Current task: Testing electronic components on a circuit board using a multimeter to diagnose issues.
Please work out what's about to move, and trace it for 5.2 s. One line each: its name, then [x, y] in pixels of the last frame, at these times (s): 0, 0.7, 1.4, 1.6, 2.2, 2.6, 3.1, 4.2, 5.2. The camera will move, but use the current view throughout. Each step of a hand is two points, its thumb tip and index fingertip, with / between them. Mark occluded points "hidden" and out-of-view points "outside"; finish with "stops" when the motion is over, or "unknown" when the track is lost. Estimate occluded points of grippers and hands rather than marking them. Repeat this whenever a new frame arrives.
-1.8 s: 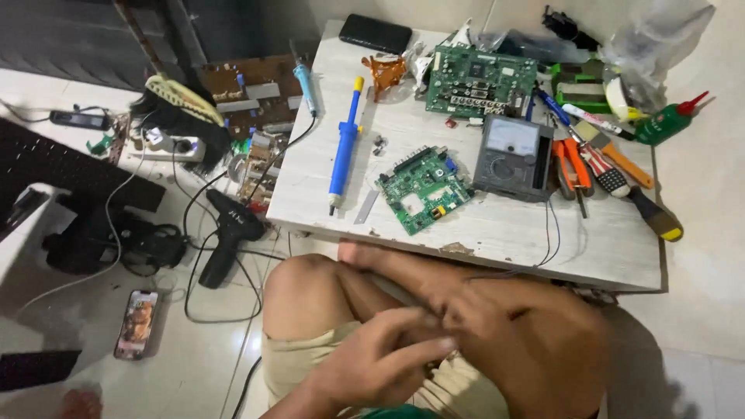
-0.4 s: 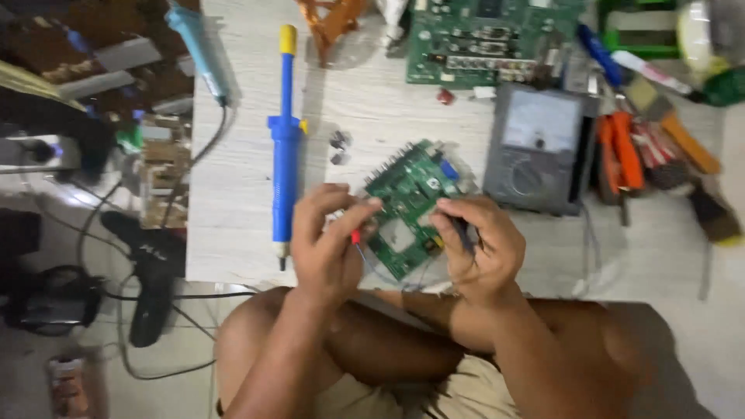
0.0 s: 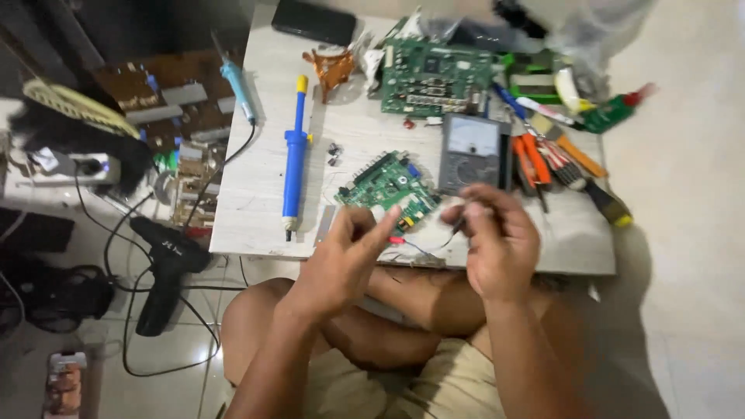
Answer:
red multimeter probe: [396, 241] [419, 285] [301, 266] [286, 281] [371, 301] [242, 318] [312, 204] [331, 194] [332, 192]
black multimeter probe: [461, 221] [448, 303] [743, 302] [710, 280] [426, 318] [466, 268] [515, 207] [395, 209] [397, 206]
left hand: [378, 241]/[395, 211] [402, 292]/[411, 283] [299, 280]/[297, 263] [278, 287]/[279, 279] [347, 313]/[363, 293] [260, 299]/[257, 291] [333, 198]/[331, 188] [345, 198]/[344, 184] [348, 189]/[348, 183]
right hand: [475, 211]/[476, 191] [460, 314]/[462, 265] [730, 310]/[737, 267] [696, 300]/[703, 245] [469, 355]/[456, 321] outside [496, 215]/[492, 186] [378, 209]/[377, 196] [379, 199]/[378, 194]

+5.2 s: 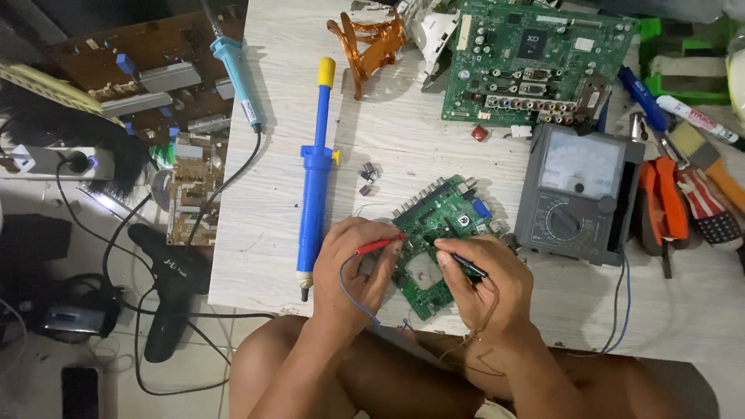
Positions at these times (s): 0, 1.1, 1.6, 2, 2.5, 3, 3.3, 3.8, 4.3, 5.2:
red multimeter probe: [377, 244] [485, 261] [482, 314] [556, 275] [386, 353] [376, 325] [381, 327] [384, 337] [384, 324] [381, 323]
black multimeter probe: [467, 265] [506, 246] [500, 330] [550, 297] [467, 323] [472, 301] [462, 312] [460, 311] [460, 311] [456, 307]
small green circuit board: [440, 244] [440, 244] [462, 244] [454, 213] stops
left hand: [399, 240]/[401, 232] [422, 232]/[413, 222] [394, 283]/[392, 282] [404, 271]/[399, 269] [419, 339]/[427, 315] [400, 313]/[397, 300] [404, 318]/[402, 309] [405, 334]/[403, 317] [404, 312]/[402, 308] [398, 313]/[399, 309]
right hand: [441, 252]/[440, 244] [478, 238]/[480, 228] [477, 311]/[466, 303] [523, 278]/[515, 262] [449, 336]/[441, 322] [452, 298]/[448, 286] [444, 306]/[440, 300] [442, 305]/[436, 302] stops

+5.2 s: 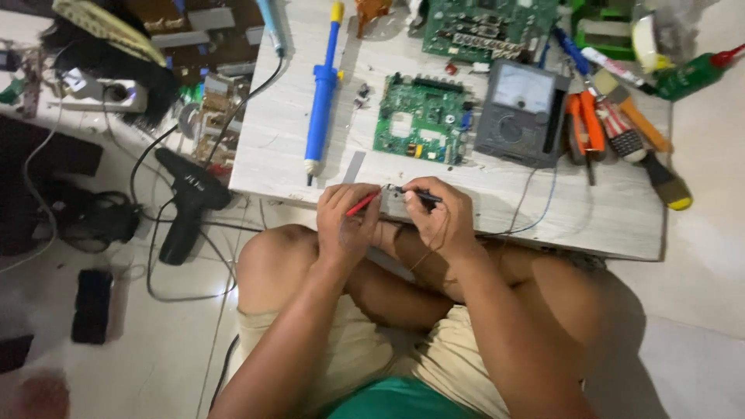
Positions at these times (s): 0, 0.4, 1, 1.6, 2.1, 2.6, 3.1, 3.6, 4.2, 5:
left hand: [376, 197]/[377, 190] [379, 198]/[381, 190] [381, 198]/[381, 190] [389, 203]/[391, 194] [389, 202]/[388, 193] [389, 203]/[389, 195] [391, 203]/[391, 195] [394, 202]/[393, 192] [384, 199]/[385, 191] [385, 199]/[384, 192]

